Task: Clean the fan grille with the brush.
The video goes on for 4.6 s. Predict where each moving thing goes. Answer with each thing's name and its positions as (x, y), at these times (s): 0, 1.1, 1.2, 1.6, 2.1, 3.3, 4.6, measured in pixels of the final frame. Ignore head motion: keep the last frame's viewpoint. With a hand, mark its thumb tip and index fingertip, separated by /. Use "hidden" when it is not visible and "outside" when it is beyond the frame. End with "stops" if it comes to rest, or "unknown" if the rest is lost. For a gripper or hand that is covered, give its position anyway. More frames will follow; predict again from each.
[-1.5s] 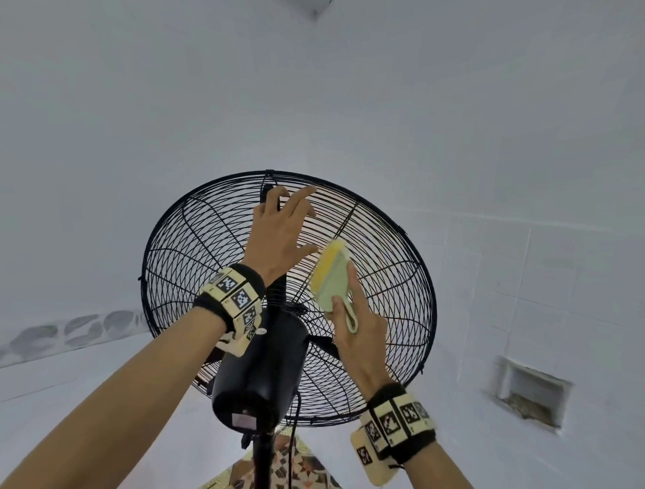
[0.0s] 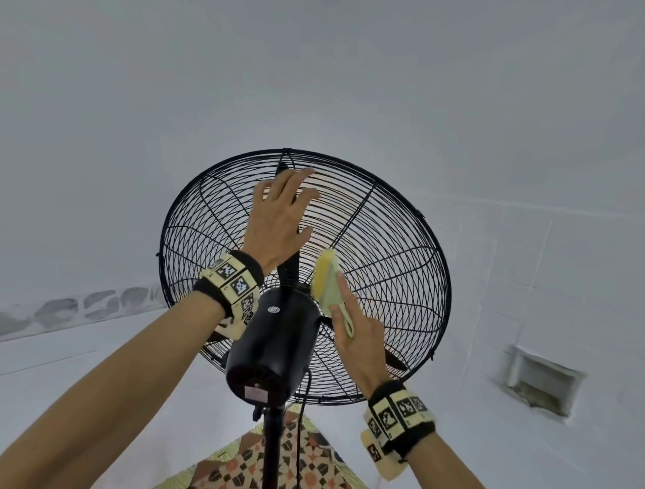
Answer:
green brush with yellow bristles: (329, 283) (341, 254) (311, 278) (305, 283) (340, 267) (307, 267) (285, 259)
black pedestal fan with wire grille: (300, 286) (299, 288) (299, 288) (298, 289) (299, 288) (265, 285) (261, 286)
left hand: (310, 230)/(311, 196) (294, 241)/(283, 178) (294, 241)/(283, 179) (291, 240)/(280, 180) (290, 234)/(276, 181) (271, 237)/(262, 176) (261, 238)/(257, 175)
right hand: (335, 305)/(345, 271) (345, 286)/(361, 254) (324, 308)/(327, 273) (323, 310)/(328, 274) (349, 296)/(369, 266) (320, 286)/(320, 295) (300, 276)/(304, 291)

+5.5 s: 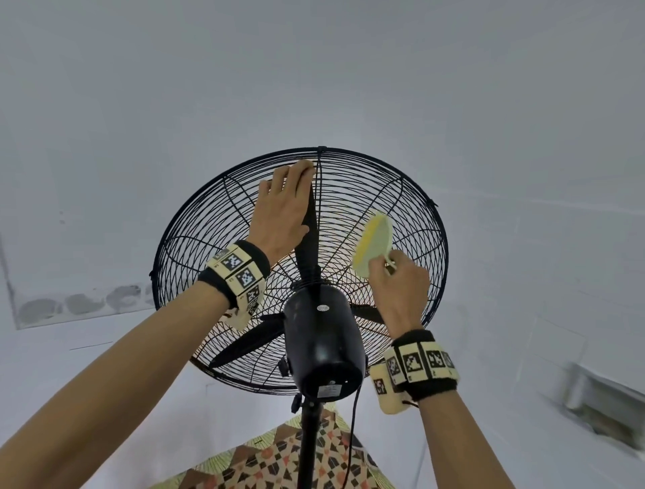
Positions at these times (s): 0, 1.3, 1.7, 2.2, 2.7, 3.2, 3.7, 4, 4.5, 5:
green brush with yellow bristles: (374, 245) (346, 222) (336, 217) (347, 197) (385, 194) (396, 199) (370, 172) (396, 192) (379, 171) (339, 148)
right hand: (378, 254)/(376, 266) (353, 235)/(359, 251) (346, 235)/(353, 251) (356, 200)/(358, 198) (394, 192)/(392, 199) (414, 175)/(408, 195) (386, 151)/(383, 173) (415, 155)/(422, 168) (390, 140)/(395, 152) (361, 119)/(363, 141)

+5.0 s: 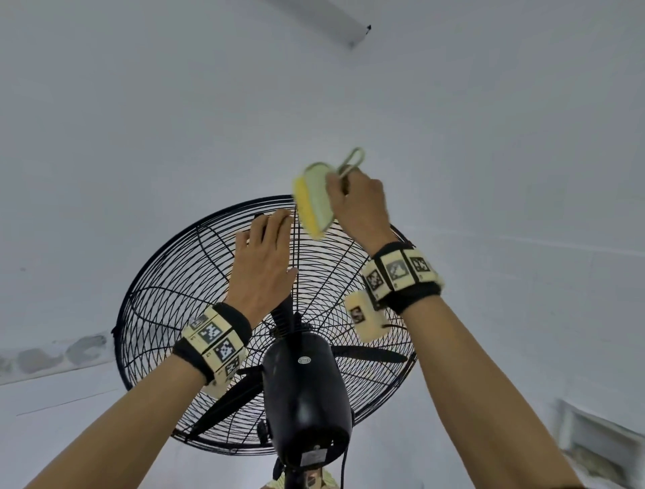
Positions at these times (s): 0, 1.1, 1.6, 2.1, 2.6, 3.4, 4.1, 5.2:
green brush with yellow bristles: (319, 197) (317, 193) (321, 190) (318, 196) (311, 242) (317, 267) (311, 283) (309, 306)
left hand: (292, 274)/(284, 225) (289, 232)/(281, 197) (291, 253)/(265, 192) (289, 253)/(262, 193) (287, 252)/(258, 193) stops
right hand: (338, 171)/(341, 191) (326, 170)/(327, 166) (332, 170)/(335, 161) (326, 196)/(335, 172) (328, 237)/(327, 212) (333, 271)/(341, 265) (325, 291)/(328, 290) (325, 319)/(330, 325)

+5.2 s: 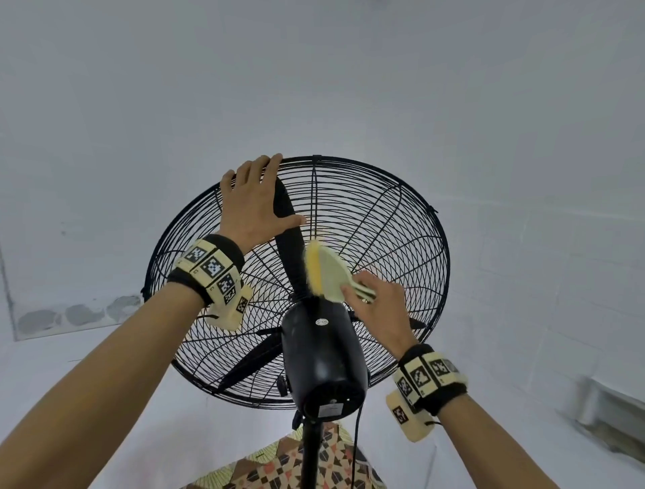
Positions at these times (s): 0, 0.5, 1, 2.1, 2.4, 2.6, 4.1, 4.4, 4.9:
green brush with yellow bristles: (329, 271) (325, 259) (307, 292) (419, 188) (422, 185) (439, 188) (393, 179) (373, 177) (301, 146)
black pedestal fan with wire grille: (304, 293) (306, 293) (305, 292) (305, 294) (310, 294) (323, 298) (318, 382) (320, 365) (315, 357)
left hand: (303, 218)/(274, 156) (303, 218)/(275, 157) (302, 218)/(274, 156) (302, 219)/(273, 157) (302, 218)/(276, 158) (314, 226)/(282, 183) (220, 237)/(240, 210) (196, 213)/(218, 200) (290, 228)/(224, 191)
right hand: (344, 284)/(349, 290) (345, 276)/(345, 277) (334, 298)/(332, 294) (446, 200)/(425, 228) (447, 196)/(439, 228) (469, 200)/(460, 240) (406, 200)/(408, 201) (395, 178)/(406, 164) (309, 154)/(310, 137)

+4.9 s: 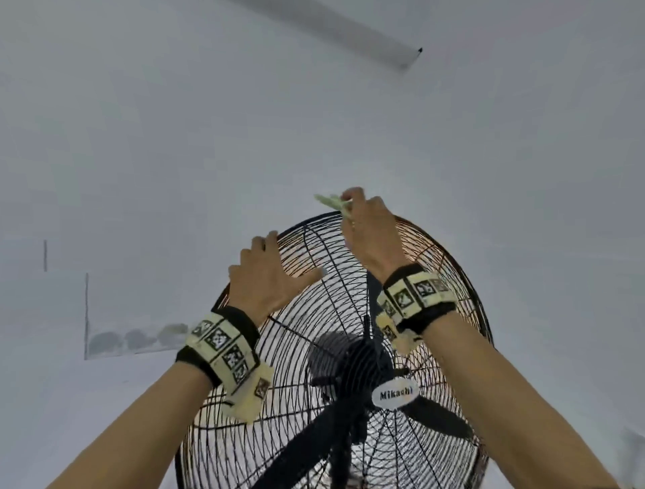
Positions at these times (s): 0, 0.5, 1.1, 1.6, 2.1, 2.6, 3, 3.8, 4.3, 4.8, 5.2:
green brush with yellow bristles: (335, 204) (296, 210) (372, 195) (318, 214) (286, 242) (323, 248) (347, 229) (381, 249) (356, 264) (339, 305) (361, 302)
black pedestal fan with wire grille: (343, 375) (334, 365) (332, 375) (332, 373) (332, 375) (334, 377) (334, 379) (338, 383) (336, 381) (335, 384) (336, 387)
left hand: (325, 266)/(274, 237) (317, 265)/(266, 235) (311, 280)/(268, 230) (317, 281)/(271, 229) (318, 282)/(272, 235) (315, 282)/(270, 231) (315, 285)/(269, 229) (311, 298)/(269, 231) (313, 297)/(276, 233) (307, 296)/(270, 234) (306, 297)/(269, 235)
right hand: (341, 210)/(342, 197) (314, 210)/(310, 201) (375, 200)/(372, 184) (335, 228)/(312, 202) (305, 248)/(292, 241) (333, 254)/(326, 251) (359, 246)/(349, 244) (378, 276)/(369, 272) (357, 285)/(348, 285) (356, 314)/(350, 319) (374, 305)/(369, 306)

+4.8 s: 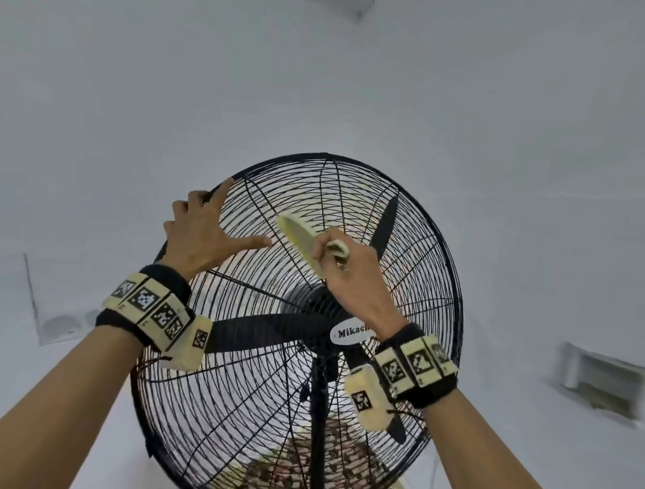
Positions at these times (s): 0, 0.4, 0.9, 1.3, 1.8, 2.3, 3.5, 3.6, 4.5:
green brush with yellow bristles: (304, 241) (326, 235) (349, 241) (331, 264) (347, 260) (337, 285) (346, 296) (336, 309) (245, 143)
left hand: (272, 239)/(227, 180) (271, 239)/(227, 181) (272, 239)/(227, 180) (274, 241)/(228, 181) (283, 239)/(220, 187) (283, 254)/(219, 191) (283, 255)/(218, 190) (283, 254)/(218, 191) (279, 254)/(224, 188)
right hand: (323, 249)/(316, 252) (339, 238)/(335, 237) (354, 260)/(349, 260) (345, 274)/(341, 276) (356, 272)/(353, 273) (348, 307)/(341, 311) (355, 318)/(350, 321) (346, 307)/(347, 303) (244, 113)/(248, 108)

